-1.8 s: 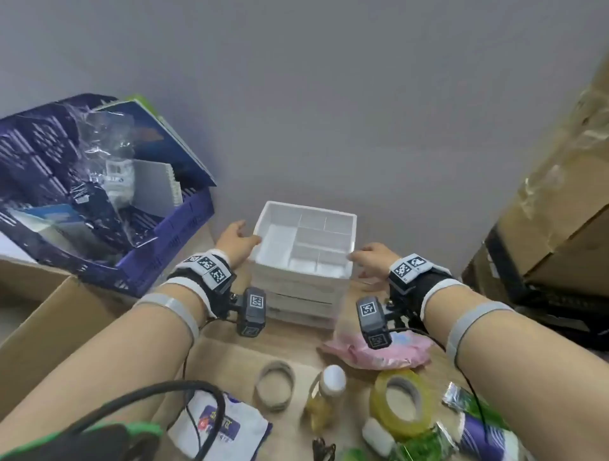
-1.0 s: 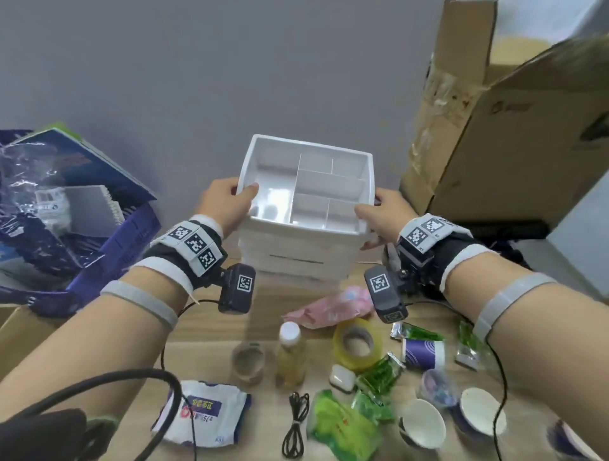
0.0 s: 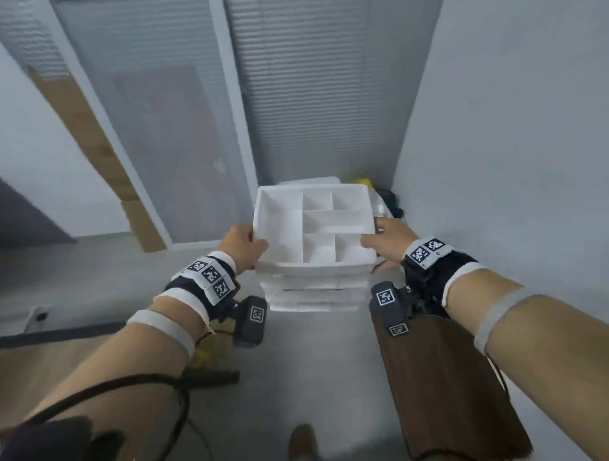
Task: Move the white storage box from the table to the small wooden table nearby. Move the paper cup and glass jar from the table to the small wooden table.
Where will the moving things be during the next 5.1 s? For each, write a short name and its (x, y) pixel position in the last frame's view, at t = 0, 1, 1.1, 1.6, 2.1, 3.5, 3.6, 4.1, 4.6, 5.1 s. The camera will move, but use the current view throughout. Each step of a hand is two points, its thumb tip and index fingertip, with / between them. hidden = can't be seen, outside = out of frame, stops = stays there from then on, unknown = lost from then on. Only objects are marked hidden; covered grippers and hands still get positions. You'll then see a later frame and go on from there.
white storage box with drawers: (314, 242) (462, 301) (465, 300) (467, 291) (454, 294) stops
purple paper cup: hidden hidden hidden hidden hidden (76, 433) (74, 442) outside outside hidden
left hand: (263, 244)/(265, 246) (431, 281)/(439, 278) (435, 279)/(443, 277) (441, 274)/(444, 265) (386, 200)/(394, 200) outside outside outside outside outside
right hand: (363, 240)/(355, 231) (472, 327)/(480, 326) (471, 326)/(478, 326) (472, 314)/(484, 324) (446, 213)/(443, 218) outside/(32, 439) outside/(43, 450) outside outside outside

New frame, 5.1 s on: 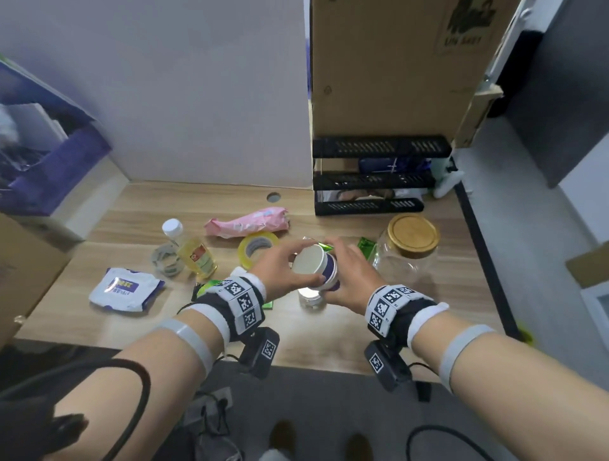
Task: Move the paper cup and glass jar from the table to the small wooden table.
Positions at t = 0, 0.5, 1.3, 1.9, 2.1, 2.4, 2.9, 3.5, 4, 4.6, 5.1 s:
purple paper cup: (315, 267) (296, 269) (274, 234) (290, 221) (299, 225) (317, 228) (402, 285) outside outside outside outside
purple paper cup: hidden hidden (296, 211) (295, 215) (303, 221) (323, 224) (415, 272) outside outside outside outside
glass jar with gold lid: (406, 250) (406, 250) (406, 250) (406, 250) (406, 250) (393, 248) (485, 340) outside outside outside outside
left hand: (325, 279)/(319, 243) (305, 282)/(301, 247) (283, 254)/(283, 224) (302, 238)/(305, 200) (314, 243)/(314, 206) (324, 245)/(326, 213) (418, 297)/(418, 266) outside outside outside outside
right hand: (321, 295)/(321, 243) (302, 264)/(315, 254) (313, 210)/(311, 213) (289, 215)/(298, 193) (301, 207)/(308, 196) (374, 241)/(398, 207) (461, 326)/(514, 319) outside outside outside outside

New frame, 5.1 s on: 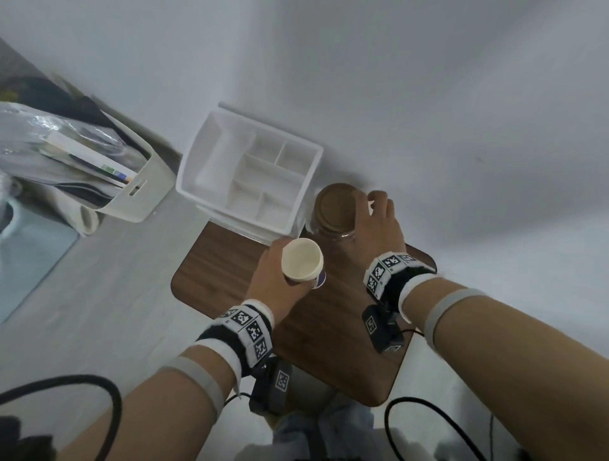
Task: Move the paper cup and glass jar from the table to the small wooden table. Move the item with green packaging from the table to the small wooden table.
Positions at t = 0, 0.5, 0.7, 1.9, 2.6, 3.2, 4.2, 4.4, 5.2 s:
purple paper cup: (304, 264) (377, 249) (376, 238) hidden hidden hidden hidden hidden hidden
purple paper cup: (303, 259) (379, 246) (378, 236) hidden hidden hidden hidden hidden hidden
left hand: (320, 284)/(301, 244) (353, 268)/(337, 242) (339, 265)/(328, 250) unknown
right hand: (351, 240)/(356, 197) (367, 270)/(385, 244) (363, 250)/(384, 232) unknown

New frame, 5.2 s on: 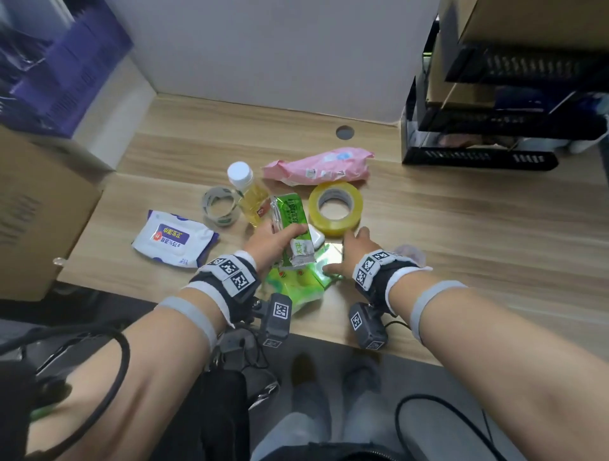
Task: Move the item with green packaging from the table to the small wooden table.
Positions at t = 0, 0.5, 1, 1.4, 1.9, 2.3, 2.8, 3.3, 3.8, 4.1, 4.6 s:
long green foil sachet: (294, 228) (315, 208) (476, 220) outside outside outside outside outside outside outside outside
green Doublemint gum pack: (328, 261) (344, 233) (505, 250) outside outside outside outside outside outside outside outside
left hand: (308, 228)/(302, 222) (330, 207)/(316, 203) (486, 229)/(486, 239) outside outside outside outside outside outside outside outside
right hand: (324, 271)/(348, 238) (345, 240)/(354, 210) (495, 259)/(525, 234) outside outside outside outside outside outside outside outside

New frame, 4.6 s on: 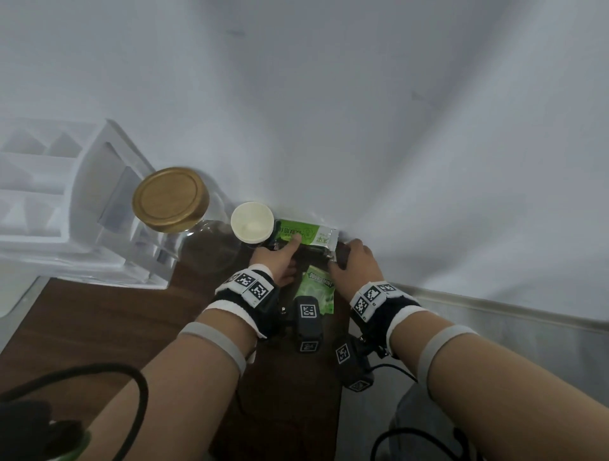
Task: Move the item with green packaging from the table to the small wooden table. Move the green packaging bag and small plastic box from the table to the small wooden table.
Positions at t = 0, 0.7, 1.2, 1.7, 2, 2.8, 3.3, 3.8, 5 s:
left hand: (302, 236)/(292, 254) (266, 278)/(268, 277) unknown
right hand: (334, 262)/(345, 250) (333, 292)/(335, 291) unknown

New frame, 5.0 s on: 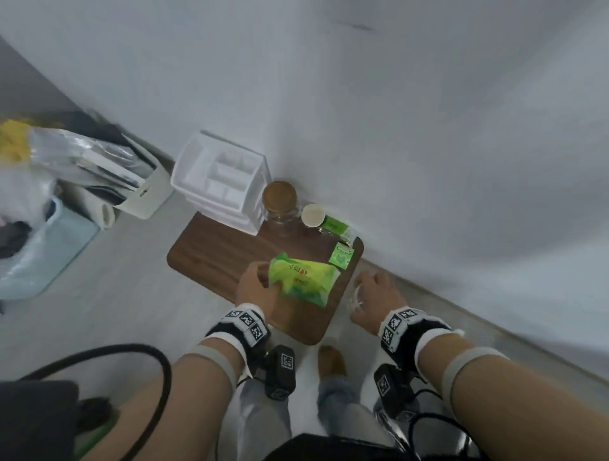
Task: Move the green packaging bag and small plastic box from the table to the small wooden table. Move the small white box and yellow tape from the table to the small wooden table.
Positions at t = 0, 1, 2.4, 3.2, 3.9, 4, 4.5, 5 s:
green soft packaging bag: (304, 278) (315, 248) hidden hidden hidden hidden hidden (243, 372)
small round clear plastic box: (357, 298) (332, 276) hidden hidden hidden hidden hidden hidden
left hand: (282, 281)/(273, 269) (305, 253)/(287, 244) unknown
right hand: (352, 306)/(356, 287) (324, 289)/(339, 268) unknown

